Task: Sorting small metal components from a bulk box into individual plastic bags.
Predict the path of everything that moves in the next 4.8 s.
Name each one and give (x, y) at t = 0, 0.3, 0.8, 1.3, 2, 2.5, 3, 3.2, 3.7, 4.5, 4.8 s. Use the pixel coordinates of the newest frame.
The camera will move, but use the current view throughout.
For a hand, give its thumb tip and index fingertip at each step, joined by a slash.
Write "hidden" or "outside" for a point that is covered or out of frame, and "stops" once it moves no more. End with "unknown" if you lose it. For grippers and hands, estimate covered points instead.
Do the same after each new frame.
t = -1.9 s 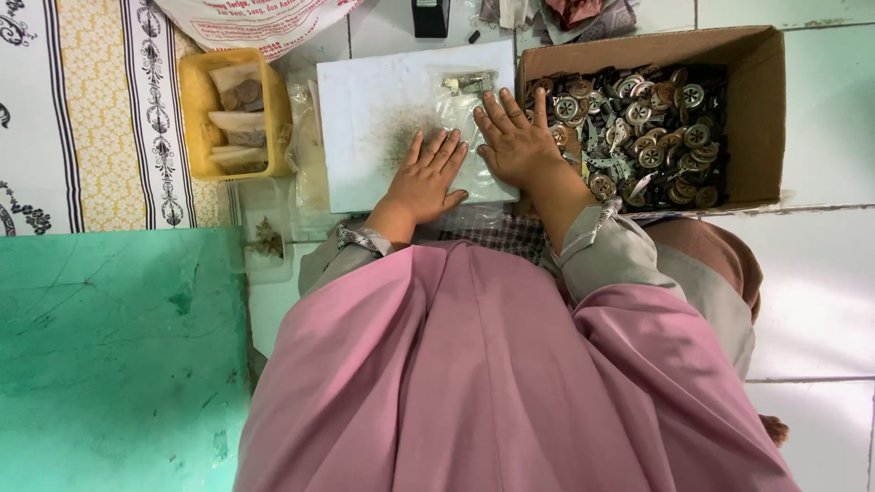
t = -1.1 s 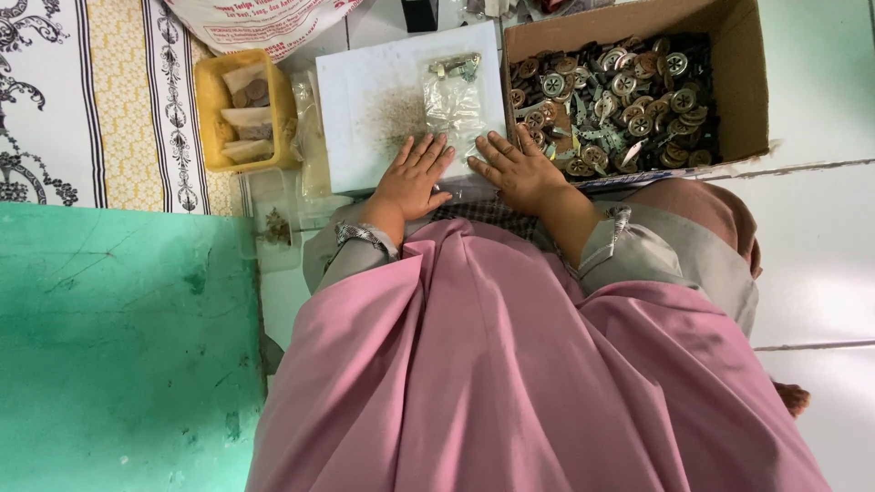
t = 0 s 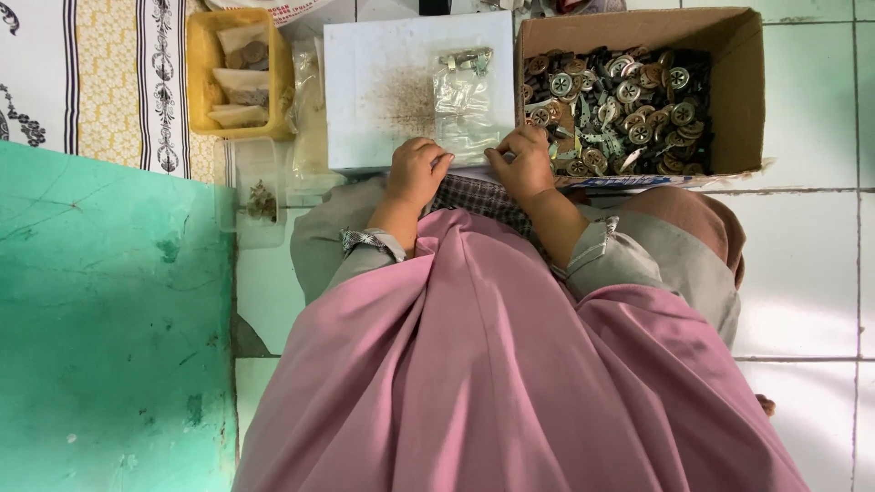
small clear plastic bag of metal parts: (465, 105) (464, 106) (461, 103) (460, 109) (460, 111) (463, 114) (462, 115) (461, 115) (464, 128) stops
left hand: (451, 153)/(443, 156) (449, 154)/(438, 153) (455, 170)/(458, 156) (453, 164)/(453, 166) (449, 156)/(448, 142) (446, 154)/(444, 140) (460, 168)/(458, 162) (456, 165)/(456, 163) (459, 172)/(456, 156) (459, 169)/(461, 160) (457, 165)/(458, 163)
right hand: (491, 151)/(498, 153) (489, 152)/(501, 151) (480, 162)/(483, 152) (482, 162)/(486, 165) (490, 150)/(491, 134) (488, 153)/(493, 139) (485, 156)/(488, 151) (486, 180)/(481, 157) (495, 164)/(488, 149) (485, 161)/(490, 152) (487, 171)/(486, 163)

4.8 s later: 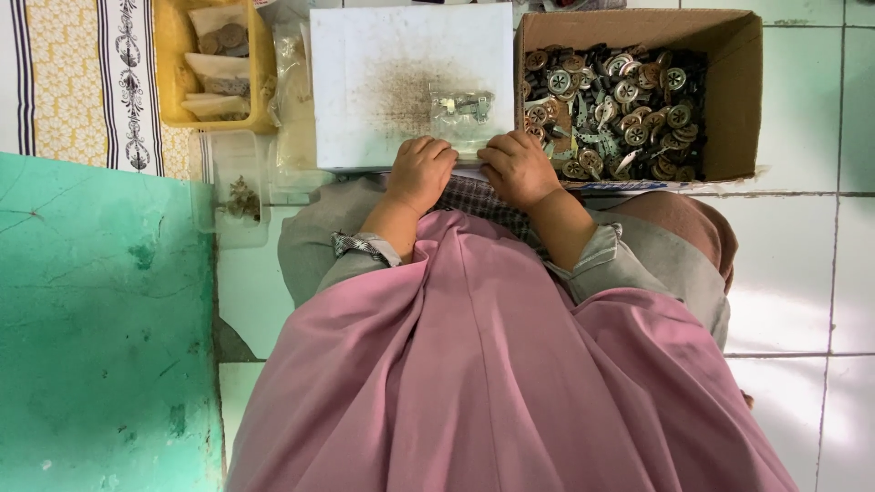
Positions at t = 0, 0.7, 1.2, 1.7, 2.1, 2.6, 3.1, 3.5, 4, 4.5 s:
small clear plastic bag of metal parts: (462, 120) (463, 133) (466, 135) (464, 128) (467, 127) (467, 123) (467, 124) (469, 126) (486, 132) (482, 120)
left hand: (453, 157)/(453, 155) (444, 148)/(442, 131) (448, 143)/(447, 126) (471, 186)/(471, 138) (465, 187)/(472, 136) (466, 187)/(474, 138) (467, 187)/(474, 139) (465, 191)/(475, 141) (487, 199)/(490, 148) (491, 185)/(492, 143)
right hand: (482, 164)/(482, 156) (488, 149)/(494, 128) (489, 141)/(498, 127) (488, 144)/(487, 128) (469, 187)/(480, 130) (470, 187)/(482, 130) (475, 187)/(482, 133) (482, 154)/(486, 130) outside outside

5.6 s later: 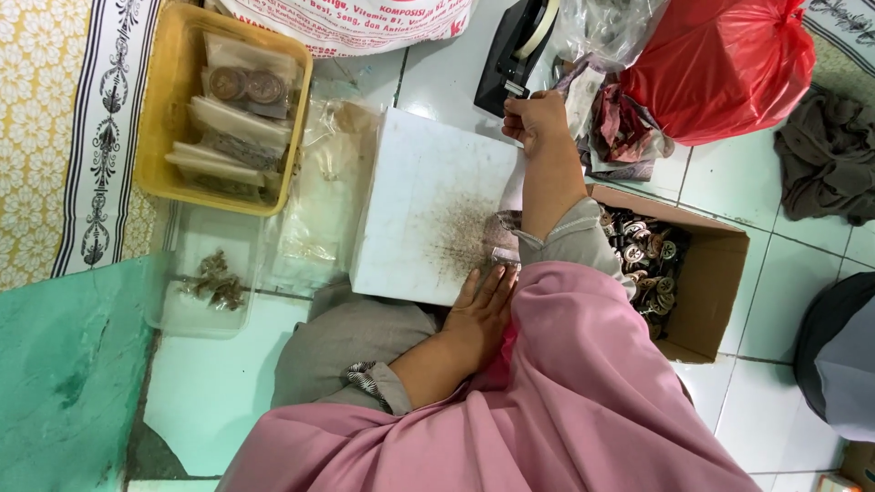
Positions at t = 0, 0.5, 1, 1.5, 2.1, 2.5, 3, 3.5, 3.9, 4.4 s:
small clear plastic bag of metal parts: (503, 256) (505, 259) (523, 255) (523, 267) (524, 273) (524, 274) (524, 277) (526, 280) (523, 275) (530, 276)
strip of clear tape: (513, 107) (506, 113) (552, 265) (540, 278) (540, 278) (540, 278) (538, 281) (537, 294) hidden hidden
left hand: (502, 335)/(514, 286) (503, 327)/(514, 281) (500, 312)/(523, 274) (492, 308)/(522, 274) (497, 303)/(525, 274) (501, 316)/(536, 275) (495, 318)/(529, 272) (497, 311)/(531, 273) (492, 312)/(532, 276) (497, 310)/(540, 277)
right hand: (508, 103)/(524, 100) (511, 103)/(532, 99) (569, 272)/(585, 266) (554, 285)/(566, 285) (548, 284)/(560, 284) (546, 281)/(561, 283) (544, 281)/(559, 286) (544, 304)/(551, 303) (553, 323)/(539, 300) (556, 326)/(541, 302)

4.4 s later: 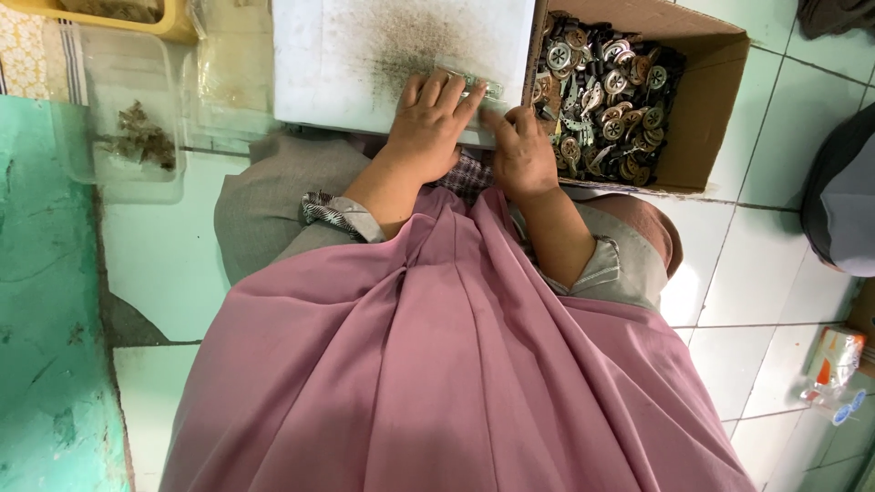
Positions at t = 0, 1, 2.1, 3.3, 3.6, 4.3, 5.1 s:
small clear plastic bag of metal parts: (472, 85) (443, 100) (449, 70) outside outside outside outside
left hand: (446, 134)/(480, 82) (453, 118)/(452, 123) (435, 70)/(426, 70) (31, 34)/(30, 27) (15, 14)/(30, 9) (310, 39)/outside (474, 93)/(484, 59)
right hand: (504, 139)/(486, 112) (463, 145)/(466, 120) (508, 69)/(508, 80) outside outside (311, 84)/(299, 63) (554, 7)/outside

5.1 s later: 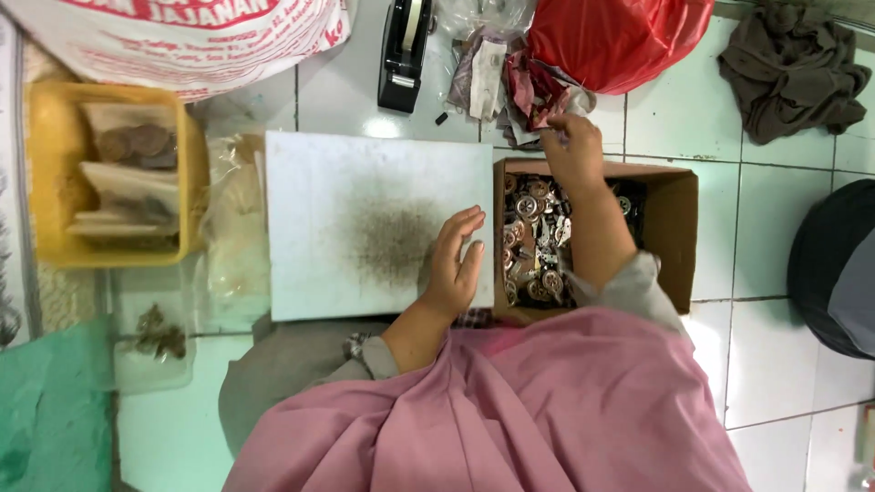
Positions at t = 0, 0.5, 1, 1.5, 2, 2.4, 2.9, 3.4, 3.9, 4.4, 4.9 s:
stained reddish-pink rag: (537, 90) (524, 86) (551, 259) (520, 379) (555, 413) (558, 419) (570, 413) (545, 405) (529, 381) (539, 374) (502, 346)
left hand: (479, 242)/(483, 212) (495, 239)/(498, 215) (551, 314)/(537, 254) (503, 361)/(509, 364) (557, 411)/(549, 435) (562, 405)/(549, 417) (568, 404)/(575, 405) (552, 401)/(535, 385) (519, 371)/(510, 379) (537, 383)/(532, 390) (486, 339)/(483, 347)
right hand: (544, 133)/(549, 122) (544, 102)/(537, 84) (547, 273)/(572, 243) (534, 399)/(551, 378) (570, 423)/(558, 397) (566, 424)/(567, 418) (576, 401)/(562, 391) (545, 415)/(550, 403) (551, 408)/(557, 405) (556, 385)/(536, 360) (529, 365)/(524, 359)

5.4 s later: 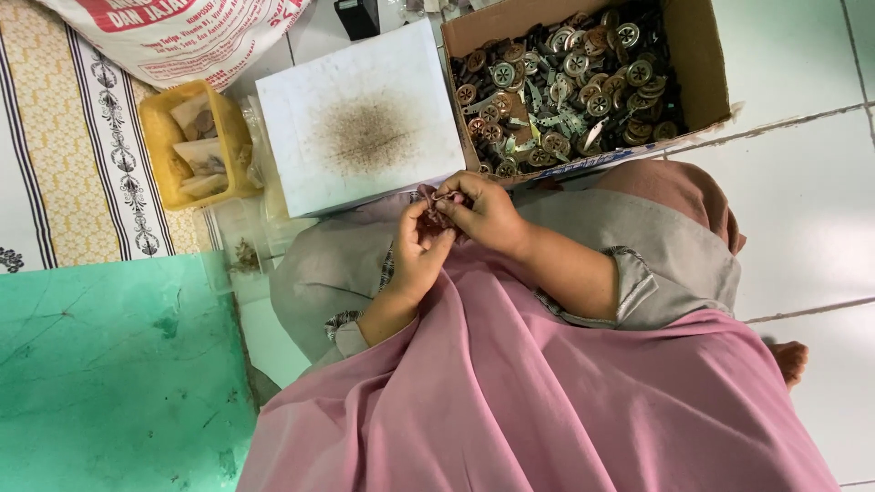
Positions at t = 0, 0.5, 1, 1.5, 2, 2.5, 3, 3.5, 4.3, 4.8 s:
stained reddish-pink rag: (436, 208) (438, 228) (457, 138) (451, 32) hidden hidden hidden hidden hidden hidden
left hand: (453, 233)/(433, 205) (426, 223)/(432, 220) (451, 138)/(440, 119) (457, 139)/(449, 105) (480, 285)/(479, 258) (488, 311)/(485, 286) (493, 213)/(498, 207) (497, 172)/(489, 168) (494, 179)/(490, 172) (497, 182)/(492, 175)
right hand: (439, 205)/(440, 199) (439, 229)/(429, 216) (463, 148)/(468, 124) (485, 35)/(481, 8) (503, 227)/(502, 197) (495, 219)/(493, 192) (501, 217)/(498, 194) (513, 183)/(514, 176) (540, 191)/(530, 187) (537, 137)/(529, 124)

